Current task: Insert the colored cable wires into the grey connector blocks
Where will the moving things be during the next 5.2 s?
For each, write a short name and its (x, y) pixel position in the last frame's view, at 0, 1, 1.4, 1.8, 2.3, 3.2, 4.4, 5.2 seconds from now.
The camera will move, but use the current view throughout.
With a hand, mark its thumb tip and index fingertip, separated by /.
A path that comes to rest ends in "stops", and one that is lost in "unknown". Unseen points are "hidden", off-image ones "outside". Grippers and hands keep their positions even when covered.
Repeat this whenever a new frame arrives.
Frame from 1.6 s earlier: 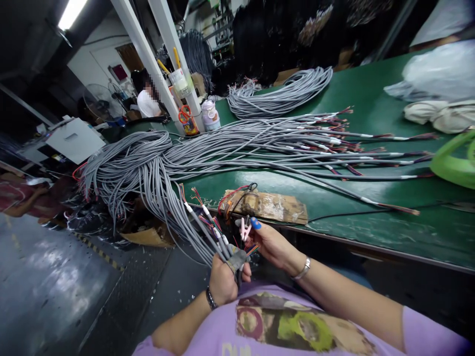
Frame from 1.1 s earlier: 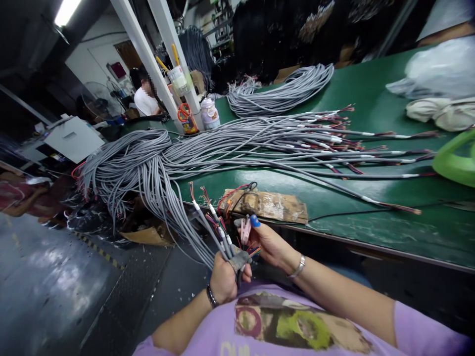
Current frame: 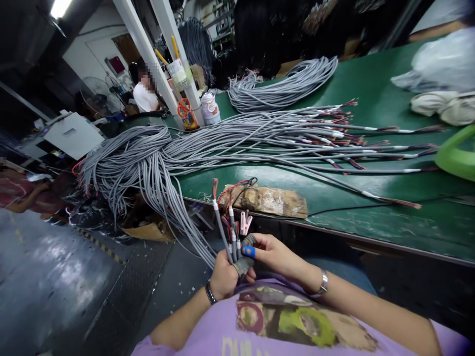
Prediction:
bunch of grey cables with colored wire ends: (229, 240) (220, 240) (213, 235) (222, 230) (226, 230) (221, 232) stops
left hand: (255, 256)/(253, 262) (246, 248)/(244, 257) (237, 247)/(234, 251) (246, 244)/(240, 246) (250, 246)/(246, 250) (248, 249)/(243, 252) (245, 247)/(241, 252) (246, 242)/(243, 248)
right hand: (244, 252)/(247, 254) (241, 242)/(242, 252) (256, 225)/(255, 237) (250, 215)/(247, 231) (249, 212)/(240, 219) (249, 217)/(242, 225) (249, 217)/(243, 223) (250, 213)/(241, 220)

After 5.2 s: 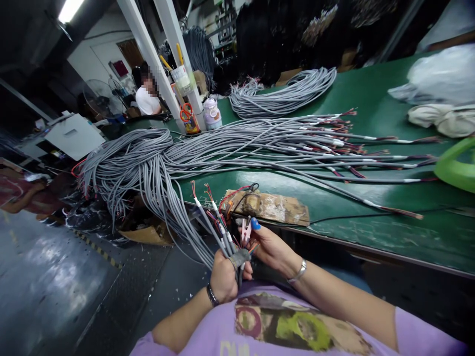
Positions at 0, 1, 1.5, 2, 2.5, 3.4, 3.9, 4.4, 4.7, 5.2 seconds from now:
bunch of grey cables with colored wire ends: (220, 237) (217, 240) (218, 239) (211, 243) (214, 241) (220, 246) (218, 243) (221, 244) (217, 243) (210, 247)
left hand: (247, 249)/(244, 254) (244, 248)/(241, 256) (245, 252)/(242, 259) (240, 252)/(238, 258) (240, 246)/(236, 251) (249, 258)/(246, 267) (246, 255)/(247, 266) (248, 256)/(248, 264) (244, 253)/(243, 261) (236, 251)/(236, 257)
right hand: (251, 219)/(242, 225) (250, 223)/(245, 227) (252, 223)/(245, 227) (249, 222)/(245, 229) (253, 221)/(244, 229) (248, 256)/(250, 262) (249, 251)/(252, 256) (243, 250)/(245, 257) (245, 249)/(250, 255) (243, 254)/(248, 259)

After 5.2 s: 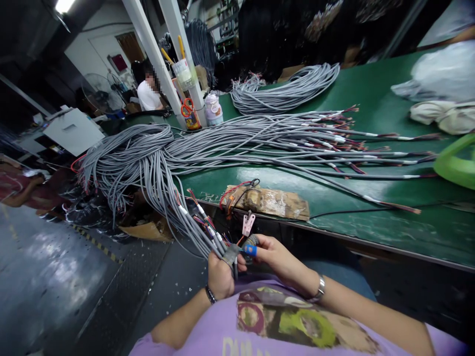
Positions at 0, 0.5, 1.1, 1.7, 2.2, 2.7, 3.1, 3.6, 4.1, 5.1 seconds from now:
bunch of grey cables with colored wire ends: (211, 240) (211, 241) (214, 235) (215, 236) (209, 238) (212, 236) (208, 239) (210, 234) (217, 235) (222, 239)
left hand: (237, 244)/(237, 251) (238, 246)/(237, 253) (242, 241)/(243, 247) (244, 242)/(241, 250) (237, 240)/(238, 248) (239, 241)/(237, 247) (236, 244)/(234, 250) (236, 236)/(236, 243) (242, 240)/(240, 248) (247, 251)/(247, 262)
right hand: (244, 247)/(249, 252) (237, 244)/(242, 250) (253, 216)/(246, 226) (254, 215)/(247, 226) (250, 216)/(245, 224) (253, 215)/(245, 224) (251, 216)/(245, 229) (251, 213)/(243, 222) (250, 212)/(244, 220) (252, 236)/(253, 243)

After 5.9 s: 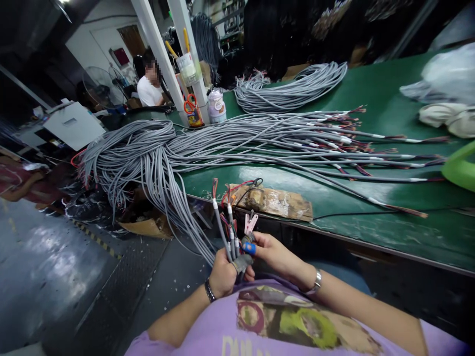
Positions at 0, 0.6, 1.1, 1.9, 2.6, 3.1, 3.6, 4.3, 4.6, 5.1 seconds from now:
bunch of grey cables with colored wire ends: (229, 238) (222, 236) (217, 237) (219, 232) (221, 237) (215, 237) (213, 235) (217, 234) (211, 239) (213, 234)
left hand: (251, 251)/(249, 260) (245, 247)/(245, 256) (245, 248)/(244, 258) (247, 244)/(247, 253) (245, 249)/(245, 259) (239, 244)/(240, 253) (241, 241)/(241, 248) (241, 241)/(240, 249) (239, 244)/(237, 251) (241, 239)/(239, 247)
right hand: (245, 244)/(248, 250) (242, 243)/(242, 247) (258, 222)/(256, 232) (259, 221)/(252, 235) (251, 250)/(249, 250) (247, 246)/(251, 252) (256, 219)/(248, 227) (259, 214)/(251, 223) stops

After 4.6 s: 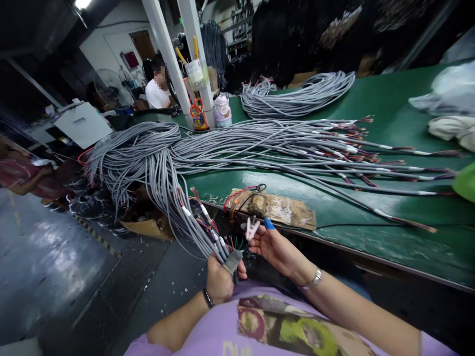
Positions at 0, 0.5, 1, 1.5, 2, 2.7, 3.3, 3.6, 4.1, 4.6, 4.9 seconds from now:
bunch of grey cables with colored wire ends: (212, 242) (213, 237) (221, 234) (214, 236) (215, 235) (215, 240) (229, 250) (222, 246) (229, 241) (224, 242) (231, 248)
left hand: (239, 249)/(237, 256) (241, 244)/(239, 252) (246, 246)/(242, 253) (241, 241)/(240, 252) (242, 242)/(238, 252) (238, 245)/(241, 251) (247, 262)/(254, 272) (240, 256)/(246, 261) (249, 257)/(252, 252) (244, 250)/(247, 256) (250, 259)/(242, 261)
right hand: (261, 220)/(252, 231) (257, 220)/(250, 231) (260, 217)/(249, 227) (257, 220)/(249, 229) (256, 219)/(248, 223) (266, 227)/(256, 234) (244, 261)/(243, 263) (248, 259)/(251, 263) (249, 263)/(253, 273) (249, 260)/(258, 266) (244, 254)/(247, 255)

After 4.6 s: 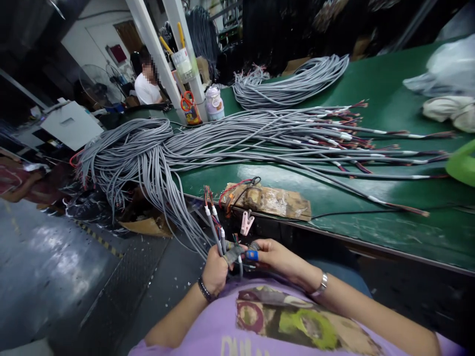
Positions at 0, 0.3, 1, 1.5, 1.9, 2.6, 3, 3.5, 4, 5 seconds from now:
bunch of grey cables with colored wire ends: (220, 237) (227, 244) (220, 238) (218, 238) (221, 236) (212, 239) (214, 239) (209, 239) (206, 235) (226, 227)
left hand: (240, 245)/(244, 250) (246, 253)/(240, 255) (240, 246)/(242, 256) (241, 245)/(241, 259) (245, 245)/(244, 261) (236, 241)/(238, 256) (238, 245)/(238, 259) (235, 242)/(237, 258) (234, 246)/(232, 255) (246, 244)/(243, 246)
right hand: (245, 254)/(255, 259) (240, 249)/(244, 249) (242, 245)/(248, 251) (242, 244)/(244, 248) (239, 239)/(243, 248) (237, 241)/(244, 246) (237, 245)/(243, 247) (239, 245)/(245, 249) (260, 222)/(254, 233) (252, 213)/(243, 222)

